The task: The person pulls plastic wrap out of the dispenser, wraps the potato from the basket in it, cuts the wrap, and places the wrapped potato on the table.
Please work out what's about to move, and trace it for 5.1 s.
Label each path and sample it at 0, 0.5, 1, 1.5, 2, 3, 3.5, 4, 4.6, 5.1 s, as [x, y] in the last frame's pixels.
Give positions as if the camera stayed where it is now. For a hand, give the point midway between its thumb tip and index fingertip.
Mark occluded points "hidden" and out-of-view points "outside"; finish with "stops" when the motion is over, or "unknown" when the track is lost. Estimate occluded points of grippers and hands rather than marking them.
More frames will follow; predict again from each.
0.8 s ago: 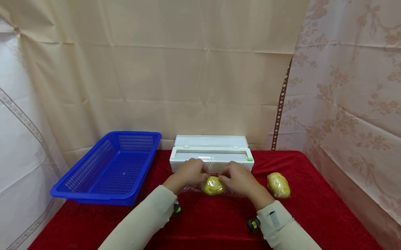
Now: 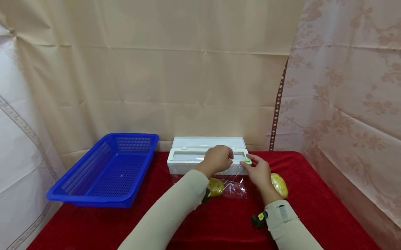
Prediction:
green sliding cutter: [247, 160] [248, 160] [248, 161] [248, 162] [236, 161] [218, 161] [212, 161] [210, 160] [206, 160] [193, 159]
left hand: [231, 160] [245, 158] [247, 160] [244, 160] [236, 160] [219, 160] [213, 160] [211, 160] [207, 159] [193, 159]

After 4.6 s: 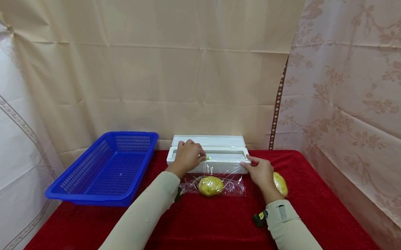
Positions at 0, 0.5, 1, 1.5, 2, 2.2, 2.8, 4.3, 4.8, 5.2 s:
green sliding cutter: [206, 158] [193, 158] [182, 158] [176, 158] [174, 158] [171, 157] hidden hidden [170, 158] [170, 158]
left hand: [207, 158] [193, 158] [182, 157] [174, 158] [171, 158] [169, 156] [178, 160] [174, 172] [174, 180] [175, 181]
right hand: [245, 158] [245, 158] [245, 158] [245, 158] [245, 158] [245, 158] [245, 158] [245, 179] [246, 187] [245, 189]

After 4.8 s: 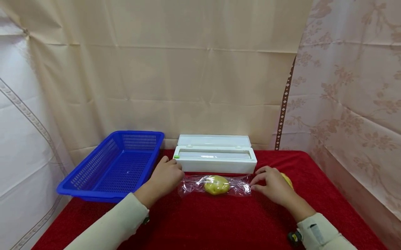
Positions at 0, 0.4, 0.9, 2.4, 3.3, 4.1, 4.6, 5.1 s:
yellow potato: [217, 185] [217, 185] [216, 183] [217, 198] stops
clear plastic wrap sheet: [216, 185] [216, 185] [216, 183] [218, 201] [218, 204] [216, 201] [215, 196] [215, 194]
left hand: [180, 179] [181, 180] [211, 192] [209, 200] [216, 212] [215, 210] [214, 209] [214, 205]
right hand: [252, 187] [250, 189] [234, 170] [225, 193] [229, 206] [220, 217] [218, 210] [219, 202]

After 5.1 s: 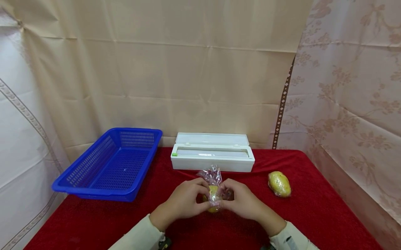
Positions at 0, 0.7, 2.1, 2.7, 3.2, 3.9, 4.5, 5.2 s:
clear plastic wrap sheet: [213, 192] [213, 193] [213, 193] [213, 194] [212, 193] [214, 194] [213, 198] [216, 206]
left hand: [212, 203] [212, 195] [210, 193] [212, 197] [212, 201] [205, 199] [205, 200] [202, 196]
right hand: [217, 200] [225, 195] [217, 197] [215, 192] [214, 193] [218, 192] [221, 195] [223, 201]

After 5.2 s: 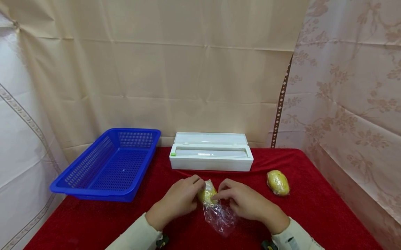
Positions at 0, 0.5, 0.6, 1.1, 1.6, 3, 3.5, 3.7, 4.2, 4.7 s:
clear plastic wrap sheet: [214, 206] [211, 199] [211, 200] [211, 197] [211, 196] [211, 197] [209, 197] [210, 198] [212, 197] [213, 195]
left hand: [200, 196] [205, 199] [206, 200] [210, 204] [210, 195] [209, 191] [208, 202] stops
right hand: [222, 200] [214, 203] [213, 204] [214, 205] [215, 198] [216, 196] [212, 202] [214, 201] [217, 199] [219, 198]

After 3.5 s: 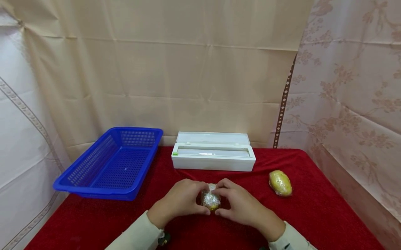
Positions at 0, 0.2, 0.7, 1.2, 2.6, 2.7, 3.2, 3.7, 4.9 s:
yellow potato: [211, 197] [212, 198] [213, 197] [215, 195] [212, 192] [214, 191] [223, 182] [243, 177] [298, 172]
clear plastic wrap sheet: [211, 197] [212, 197] [213, 196] [215, 194] [212, 192] [214, 191] [223, 182] [243, 177] [298, 172]
left hand: [210, 202] [210, 201] [212, 198] [211, 199] [208, 178] [207, 177] [220, 177] [240, 174] [271, 171]
right hand: [214, 202] [215, 201] [218, 199] [220, 198] [218, 187] [217, 185] [226, 174] [243, 169] [301, 165]

